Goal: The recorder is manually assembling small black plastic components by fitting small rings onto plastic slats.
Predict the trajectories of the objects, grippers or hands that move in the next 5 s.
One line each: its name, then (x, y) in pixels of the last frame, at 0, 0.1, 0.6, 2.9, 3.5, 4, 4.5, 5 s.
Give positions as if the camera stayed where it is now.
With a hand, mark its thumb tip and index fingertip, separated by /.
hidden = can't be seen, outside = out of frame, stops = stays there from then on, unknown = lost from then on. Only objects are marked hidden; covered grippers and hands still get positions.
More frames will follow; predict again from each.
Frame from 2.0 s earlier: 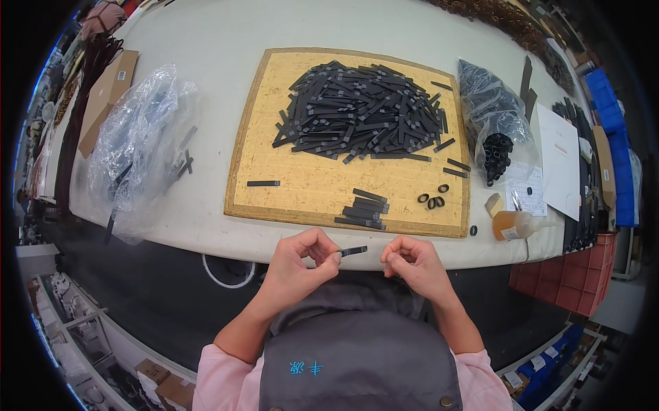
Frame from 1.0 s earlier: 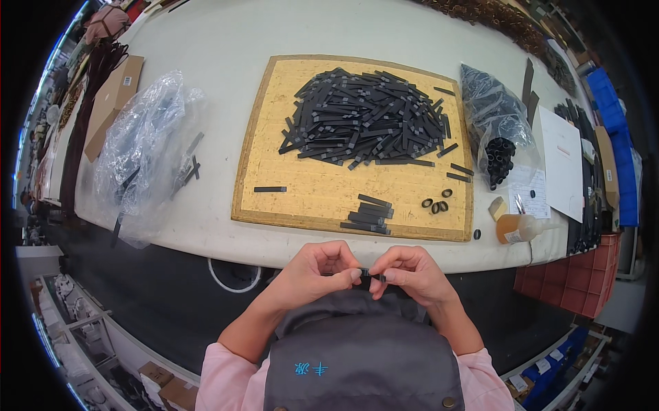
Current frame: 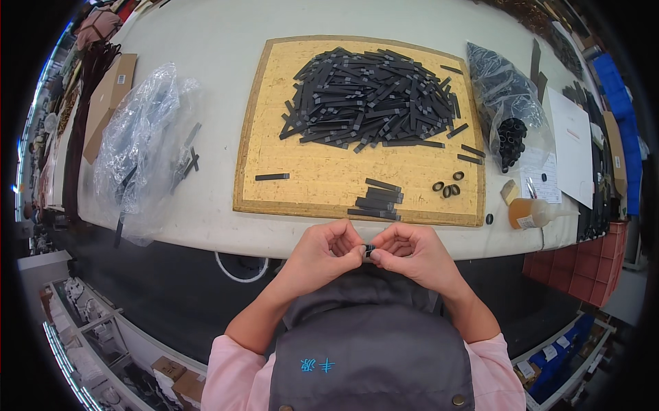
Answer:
short black strip: (369, 250) (368, 249) (368, 249) (373, 253) (378, 262) (379, 263) (380, 262) (373, 253)
left hand: (365, 251)/(358, 253) (364, 251)/(358, 253) (364, 253)/(358, 253) (368, 262)/(365, 257) (365, 265)/(369, 258) (364, 266)/(372, 260) (364, 263)/(372, 257) (363, 255)/(369, 247)
right hand: (374, 255)/(373, 250) (373, 254)/(373, 249) (373, 249)/(374, 249) (378, 260)/(386, 255) (386, 270)/(384, 258) (387, 270)/(389, 260) (387, 270)/(390, 260) (384, 259)/(389, 249)

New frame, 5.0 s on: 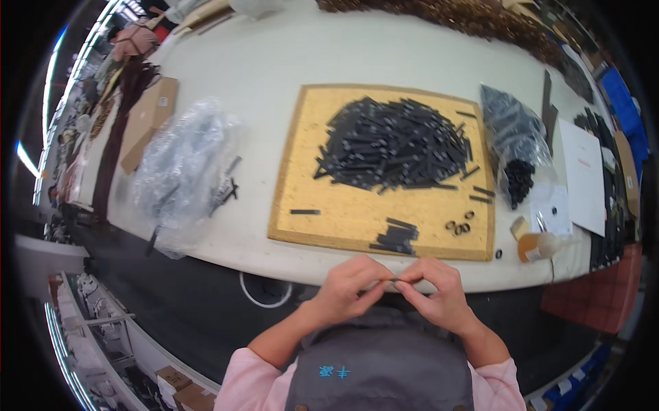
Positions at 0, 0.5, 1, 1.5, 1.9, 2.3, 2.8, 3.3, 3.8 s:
short black strip: (393, 281) (404, 275) (398, 280) (396, 274) (405, 256) (407, 251) (399, 258) stops
left hand: (385, 282)/(390, 275) (396, 282)/(399, 272) (392, 286)/(396, 276) (387, 273)/(397, 265) (394, 267)/(395, 257) (396, 258)/(396, 252) (395, 264)/(395, 257) (393, 263)/(394, 259) (391, 259)/(391, 257)
right hand: (402, 286)/(406, 278) (408, 274)/(412, 273) (397, 279)/(399, 281) (402, 279)/(403, 269) (407, 264)/(407, 258) (413, 251)/(409, 249) (407, 264)/(408, 262) (401, 263)/(406, 260) (399, 258)/(402, 259)

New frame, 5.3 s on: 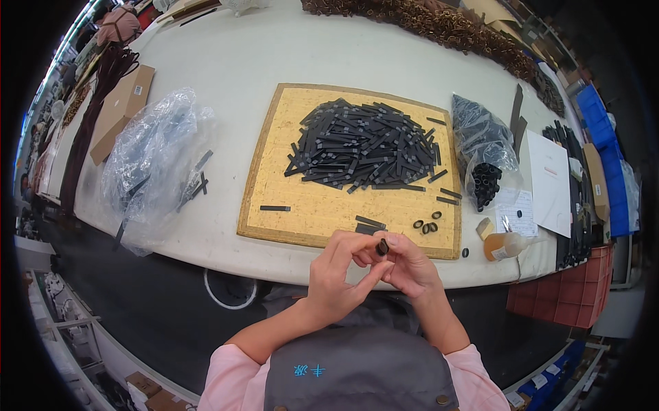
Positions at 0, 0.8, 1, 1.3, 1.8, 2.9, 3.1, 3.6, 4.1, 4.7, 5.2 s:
short black strip: (382, 247) (363, 240) (364, 247) (361, 246) (374, 248) (356, 279) (357, 277) (356, 275) stops
left hand: (381, 259)/(378, 240) (358, 247)/(355, 236) (357, 247)/(356, 241) (359, 247)/(361, 243) (370, 250)/(375, 247) (351, 280)/(354, 277) (350, 279)/(355, 276) (353, 279)/(356, 276) (354, 279)/(355, 277) (355, 278)/(355, 276) (350, 275)/(352, 274)
right hand: (388, 235)/(374, 243) (371, 248)/(369, 243) (370, 253)/(373, 242) (365, 254)/(368, 240) (374, 256)/(377, 243) (363, 277)/(361, 270) (363, 276)/(361, 268) (363, 279)/(367, 274) unknown

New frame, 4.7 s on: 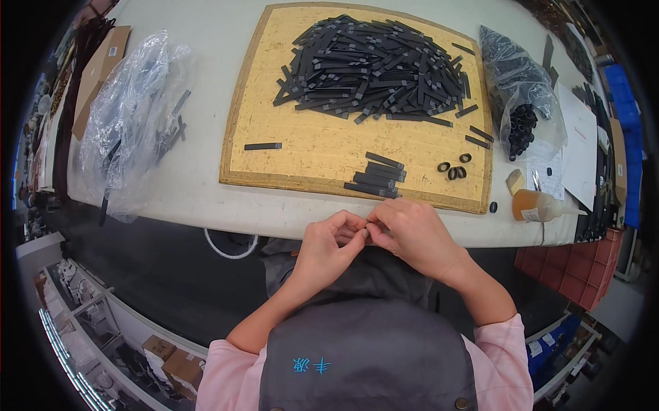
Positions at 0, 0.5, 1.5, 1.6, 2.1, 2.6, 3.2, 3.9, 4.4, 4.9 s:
right hand: (371, 232)/(377, 225) (369, 237)/(364, 216) (369, 224)/(367, 218) (369, 225)/(369, 219) (370, 222)/(368, 216) (366, 227)/(364, 219) (367, 225)/(365, 217) (370, 222)/(368, 217) (360, 226)/(369, 223) (361, 225)/(375, 223)

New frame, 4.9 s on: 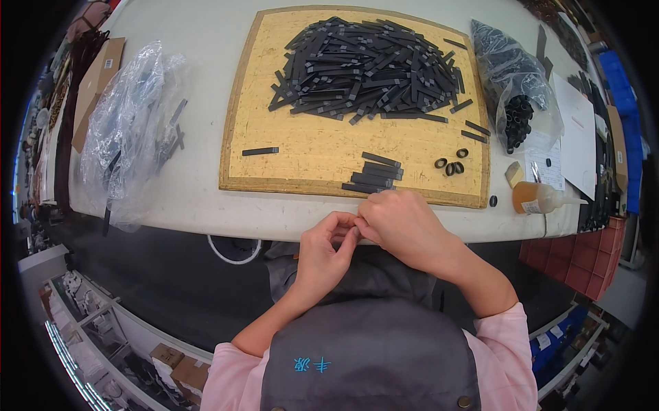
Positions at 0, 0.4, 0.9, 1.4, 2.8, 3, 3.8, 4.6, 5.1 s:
short black strip: (356, 225) (359, 213) (377, 214) (385, 219) hidden hidden hidden hidden (447, 161)
short black strip: (381, 159) (381, 159) (381, 159) (381, 159) hidden (377, 158) (432, 158) (398, 179) (349, 154)
left hand: (356, 228)/(358, 224) (356, 227)/(358, 215) (370, 216)/(376, 212) (378, 219)/(380, 218) (370, 174)/(373, 150) (369, 173)/(370, 144) (394, 159)/(394, 153) (387, 188)/(395, 174) (343, 146)/(347, 144)
right hand: (361, 225)/(374, 222) (375, 225)/(368, 202) (384, 223)/(385, 204) (386, 229)/(392, 211) (389, 165)/(393, 160) (394, 164)/(398, 159) (442, 165)/(443, 162) (424, 183)/(424, 174) (382, 205)/(374, 215)

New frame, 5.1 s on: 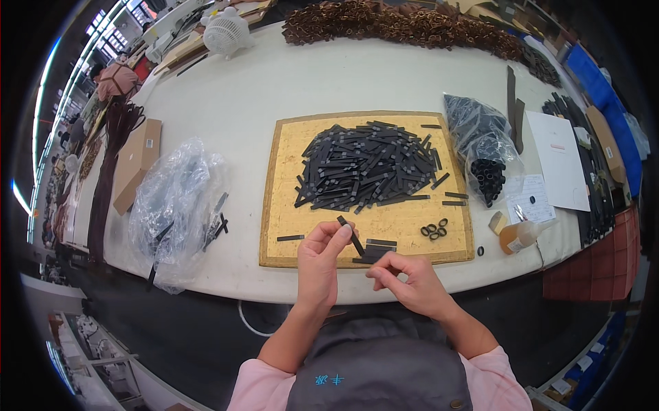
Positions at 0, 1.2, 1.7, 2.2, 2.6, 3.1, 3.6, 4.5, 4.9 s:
short black strip: (351, 235) (377, 279) (381, 288) (383, 272) (386, 274) (380, 278) stops
left hand: (347, 230)/(350, 229) (354, 275)/(365, 264) (376, 292)/(379, 286) (372, 280)/(372, 273) (374, 278)/(375, 272) (376, 283)/(376, 279) stops
right hand: (378, 267)/(375, 276) (386, 278)/(380, 278) (385, 292)/(373, 279) (385, 280)/(384, 267) (386, 279)/(386, 265) (392, 283)/(385, 278) (390, 280)/(387, 273) (384, 280)/(385, 280) (382, 279)/(386, 281)

